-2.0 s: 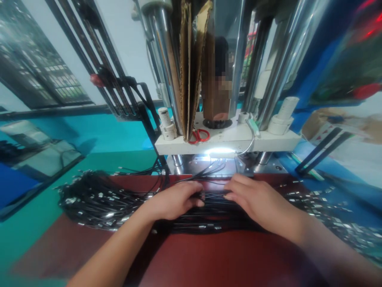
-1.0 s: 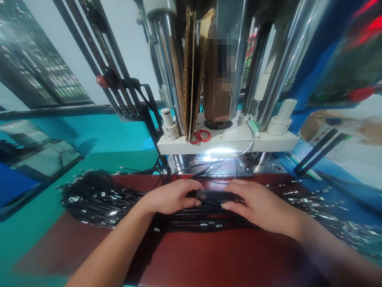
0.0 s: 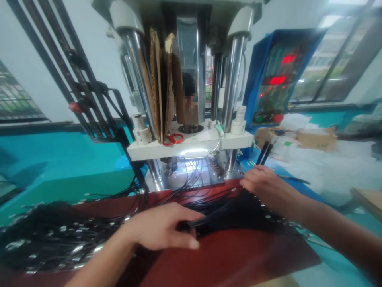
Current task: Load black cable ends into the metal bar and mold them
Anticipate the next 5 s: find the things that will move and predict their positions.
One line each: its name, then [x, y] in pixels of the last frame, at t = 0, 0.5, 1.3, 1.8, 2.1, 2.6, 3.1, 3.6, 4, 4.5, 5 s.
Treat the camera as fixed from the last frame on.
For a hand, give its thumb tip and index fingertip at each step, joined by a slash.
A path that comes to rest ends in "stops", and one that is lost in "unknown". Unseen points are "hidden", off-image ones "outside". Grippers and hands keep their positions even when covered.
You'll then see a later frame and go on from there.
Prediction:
bunch of black cables with metal ends: [212, 214] [250, 209] [244, 204] [242, 203] [242, 203] [241, 209] [241, 215] [245, 212] [249, 203] [247, 217] [236, 231]
left hand: [201, 251]/[206, 242] [262, 222]/[254, 220] [252, 216]/[239, 205] [247, 206]/[238, 199] [245, 206]/[240, 202] [245, 207]/[241, 203] [245, 204]/[243, 200] [257, 211]/[248, 207] [268, 230]/[252, 211] [253, 193]/[247, 191] [248, 222]/[245, 221]
right hand: [255, 186]/[249, 194] [284, 188]/[281, 169] [254, 190]/[254, 194] [254, 188]/[247, 186] [255, 191]/[245, 184] [261, 182]/[261, 191] [260, 187]/[259, 196] [261, 183]/[260, 189] [261, 184]/[260, 188] [255, 204]/[251, 208] [247, 208]/[244, 213]

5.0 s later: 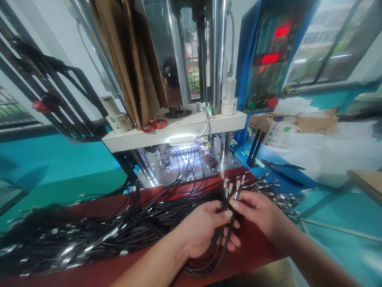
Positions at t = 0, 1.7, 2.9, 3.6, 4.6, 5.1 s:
bunch of black cables with metal ends: [223, 225] [213, 241] [211, 245] [213, 256] [215, 256] [213, 268]
long metal bar: [198, 179] hidden [230, 193] [223, 190] [236, 201] [229, 201]
left hand: [235, 215]/[233, 214] [231, 227]/[228, 220] [233, 225]/[235, 225] [235, 226]/[234, 231] [236, 215]/[235, 224] [242, 228]/[237, 239]

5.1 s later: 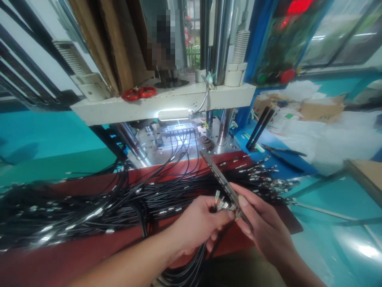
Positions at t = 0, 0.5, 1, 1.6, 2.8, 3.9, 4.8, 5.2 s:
bunch of black cables with metal ends: [202, 251] [201, 251] [203, 240] [202, 246] [205, 239] [206, 238] [204, 237] [203, 237]
left hand: [236, 213]/[230, 223] [235, 213]/[228, 222] [224, 212]/[225, 202] [230, 211]/[228, 215] [221, 208]/[220, 198] [227, 203]/[224, 206] [222, 195]/[220, 197] [215, 188]/[215, 194]
right hand: [238, 196]/[230, 186] [237, 197]/[228, 187] [244, 198]/[237, 186] [239, 201]/[230, 189] [243, 201]/[236, 190] [243, 201]/[233, 191] [244, 202]/[235, 191] [244, 204]/[235, 191]

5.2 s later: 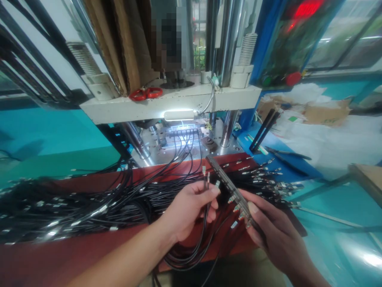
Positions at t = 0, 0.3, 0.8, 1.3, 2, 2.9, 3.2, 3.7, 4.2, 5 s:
left hand: [219, 189]/[218, 194] [224, 197]/[220, 201] [224, 196]/[218, 201] [224, 195]/[217, 201] [213, 183]/[211, 190] [216, 185]/[212, 196] [217, 186]/[214, 197] [201, 170]/[204, 173] [210, 186]/[210, 197] [212, 187]/[212, 197]

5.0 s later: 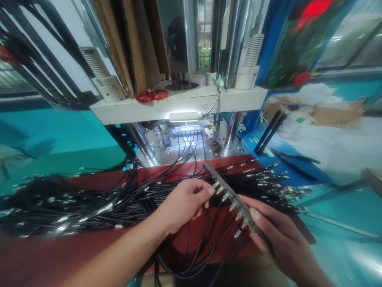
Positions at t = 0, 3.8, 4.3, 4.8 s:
bunch of black cables with metal ends: [204, 242] hidden hidden [203, 235]
long metal bar: [233, 198] hidden hidden [206, 227]
bunch of black cables with metal ends: [185, 158] [185, 157] [132, 163] [92, 168]
long metal bar: [187, 133] hidden [179, 145] [175, 165]
left hand: [216, 188]/[215, 198] [198, 162]/[201, 165] unknown

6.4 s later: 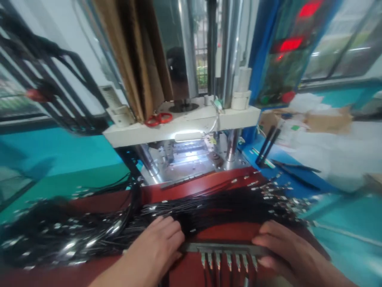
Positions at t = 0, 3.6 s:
bunch of black cables with metal ends: [227, 273] [190, 173]
long metal bar: [222, 249] [192, 149]
left hand: [182, 250]/[186, 249] [175, 155]/[184, 150]
right hand: [267, 260]/[254, 244] [207, 149]/[204, 148]

